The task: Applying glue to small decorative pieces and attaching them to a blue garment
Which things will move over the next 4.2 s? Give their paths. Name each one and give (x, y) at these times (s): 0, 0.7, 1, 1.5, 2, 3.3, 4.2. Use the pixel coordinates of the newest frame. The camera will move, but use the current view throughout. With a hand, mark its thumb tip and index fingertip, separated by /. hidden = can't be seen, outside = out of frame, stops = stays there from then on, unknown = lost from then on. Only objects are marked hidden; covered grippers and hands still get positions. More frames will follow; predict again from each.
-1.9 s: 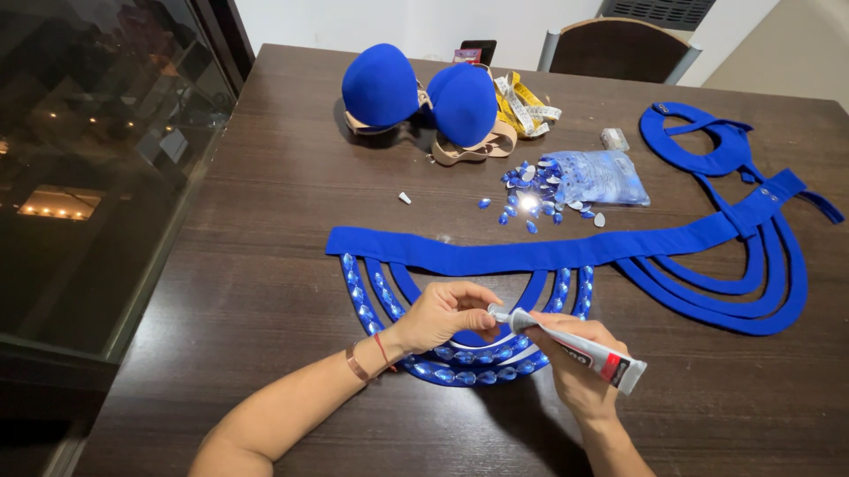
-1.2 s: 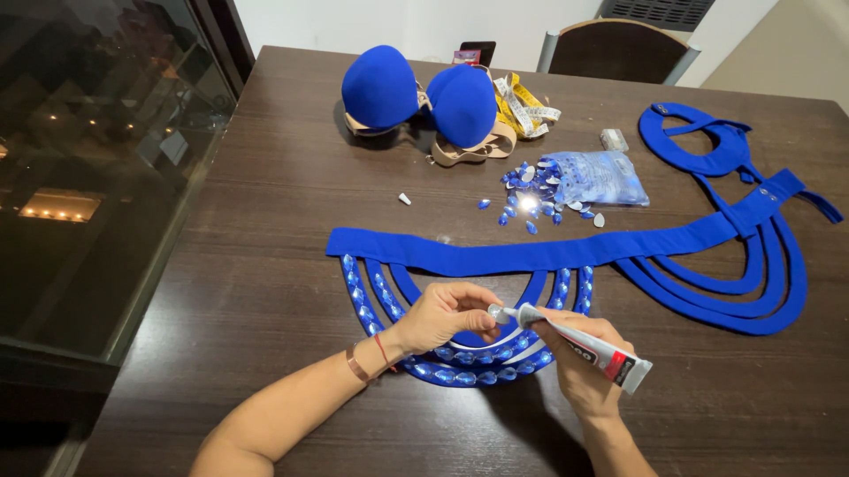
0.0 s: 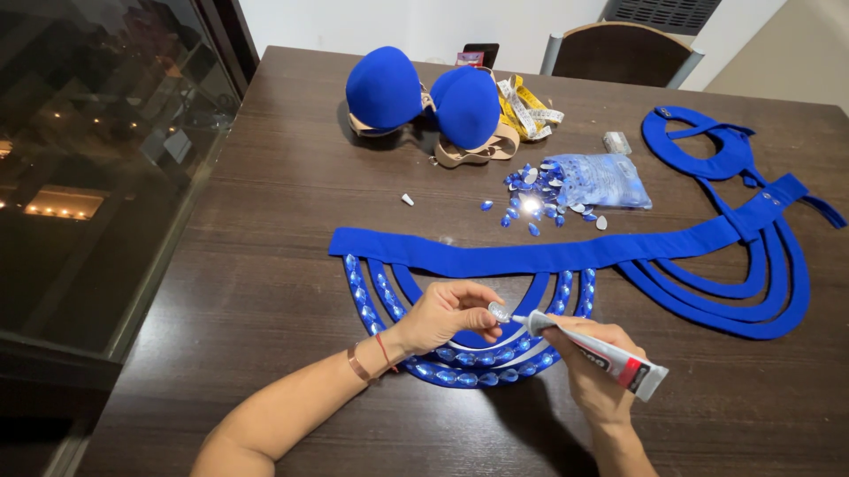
glue tube: (602, 355) (588, 316) (628, 336) (631, 346) stops
blue teardrop rhinestone: (497, 311) (492, 300) (396, 246) hidden hidden (376, 262) (376, 262)
left hand: (493, 320)/(501, 305) (487, 308)/(494, 294) (394, 251)/(400, 242) (384, 262)/(376, 272) (390, 268)/(381, 277) (364, 254)/(364, 258) (380, 271)/(381, 265)
right hand: (550, 332)/(555, 330) (556, 346)/(565, 299) (618, 346)/(621, 307) (627, 354)/(626, 327) stops

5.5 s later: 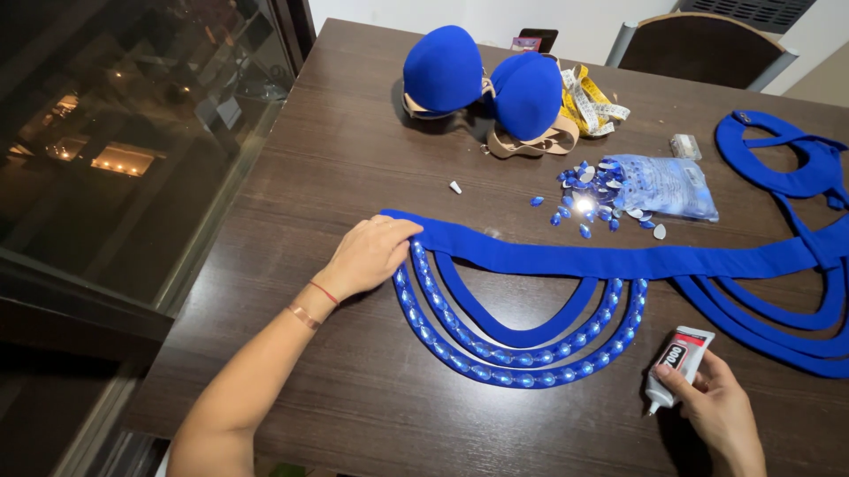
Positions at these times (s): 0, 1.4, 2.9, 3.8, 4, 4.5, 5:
left hand: (406, 244)/(419, 230) (420, 330)/(417, 257) (379, 249)/(376, 247) (423, 353)/(433, 272) (423, 375)/(440, 291) (434, 404)/(458, 317) (447, 435)/(478, 346)
right hand: (659, 369)/(678, 345) (463, 414)/(475, 348) (464, 415)/(470, 350) (459, 420)/(473, 349) (459, 426)/(474, 353) (464, 430)/(481, 355) (477, 444)/(496, 362)

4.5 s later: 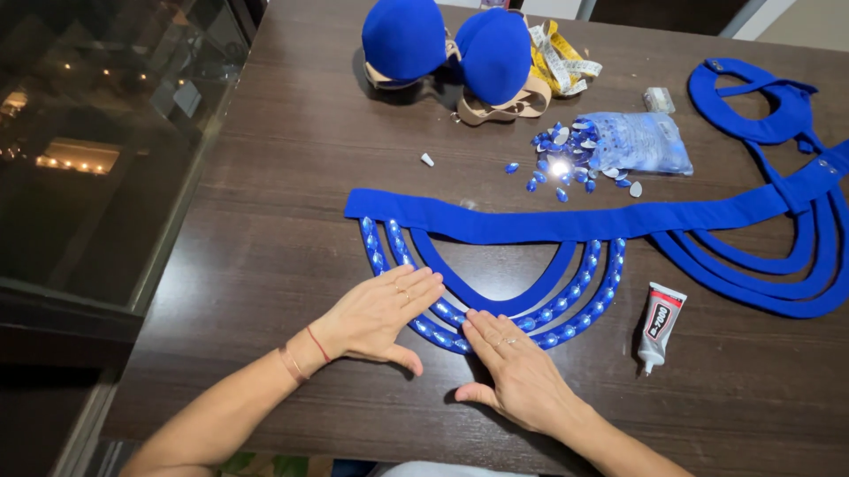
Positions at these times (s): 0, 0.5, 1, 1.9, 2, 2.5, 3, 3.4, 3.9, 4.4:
left hand: (422, 376)/(440, 288) (437, 405)/(462, 315) (460, 417)/(482, 323) (527, 418)/(556, 319) (533, 409)/(559, 317) (560, 395)/(571, 306) (571, 392)/(586, 299) (568, 422)/(586, 321) (586, 413)/(603, 316) (561, 425)/(583, 330)
right hand: (454, 398)/(466, 324) (468, 410)/(481, 330) (493, 411)/(506, 325) (566, 322)/(572, 285) (563, 320)/(566, 287) (583, 290)/(583, 256) (605, 275)/(615, 244) (604, 290)/(616, 244) (607, 319)/(606, 281) (599, 344)/(591, 305)

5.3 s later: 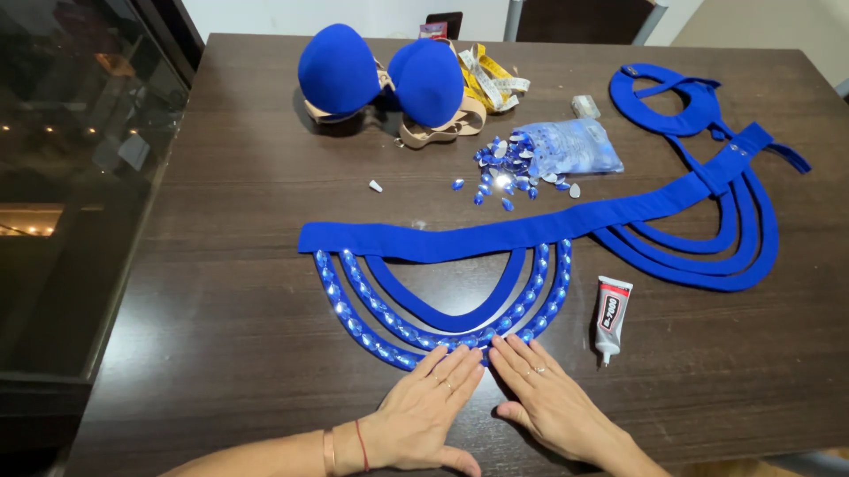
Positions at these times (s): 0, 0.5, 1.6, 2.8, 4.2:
left hand: (479, 475)/(481, 367) (454, 475)/(445, 364) (383, 379)/(349, 292) (387, 325)/(360, 247) (446, 426)/(463, 333)
right hand: (495, 413)/(491, 352) (459, 433)/(448, 366) (396, 442)/(386, 365) (383, 407)/(392, 323) (467, 392)/(484, 312)

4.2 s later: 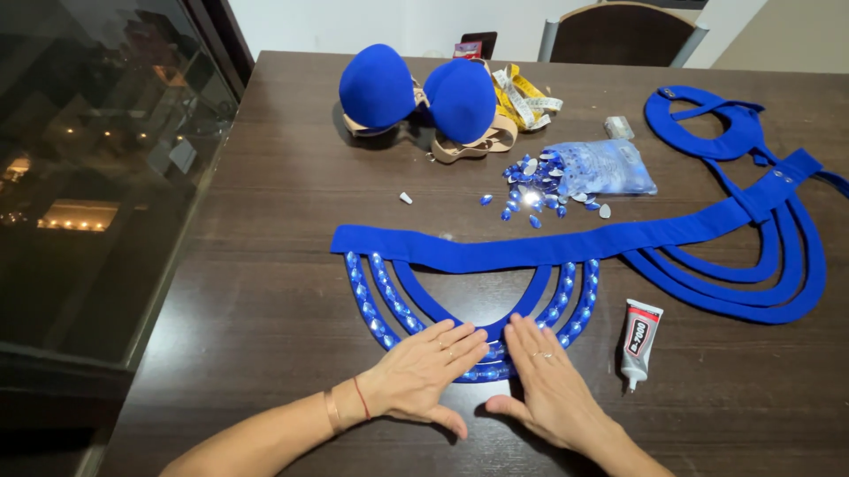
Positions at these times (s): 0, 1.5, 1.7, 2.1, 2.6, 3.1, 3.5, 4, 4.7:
glue tube: (638, 341) (638, 341) (638, 341) (638, 341) (650, 337) (745, 319) (738, 314) (636, 281) (583, 347)
blue teardrop rhinestone: hidden hidden hidden hidden hidden hidden (507, 184) (472, 264) (496, 306)
left hand: (464, 439)/(485, 347) (546, 411)/(556, 320) (569, 375)/(546, 319) (533, 195)/(534, 198) (535, 195)/(532, 204) (541, 184)/(538, 192) (499, 196)/(499, 183) (472, 272)/(474, 249) (494, 314)/(503, 302)
right hand: (485, 407)/(507, 327) (540, 302)/(558, 267) (552, 281)/(568, 255) (610, 334)/(678, 294) (648, 343)/(671, 301) (739, 312)/(741, 302) (788, 297)/(723, 291) (626, 274)/(627, 263) (533, 321)/(541, 311)

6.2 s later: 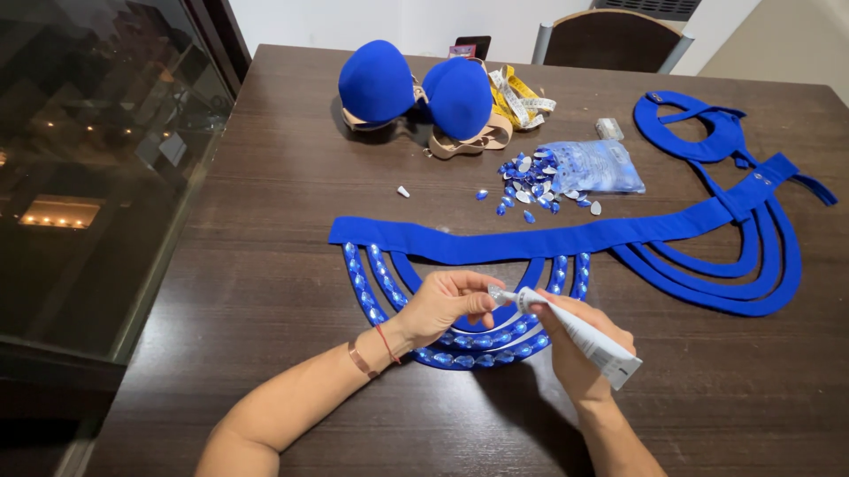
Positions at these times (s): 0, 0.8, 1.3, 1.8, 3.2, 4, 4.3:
glue tube: (582, 335) (596, 337) (580, 312) (643, 329) (652, 343) stops
blue teardrop rhinestone: (496, 294) (494, 293) (494, 293) (485, 281) hidden hidden (552, 262)
left hand: (494, 304)/(504, 290) (495, 300)/(508, 289) (496, 297)/(500, 284) (483, 285)/(493, 273) (541, 269)/(533, 271) (538, 271)/(534, 273) (533, 265)/(527, 268)
right hand: (537, 308)/(544, 300) (547, 305)/(558, 298) (567, 292)/(570, 277) (666, 326)/(654, 325) (590, 300)/(571, 269) (566, 290)/(551, 280) (570, 281)/(550, 261)

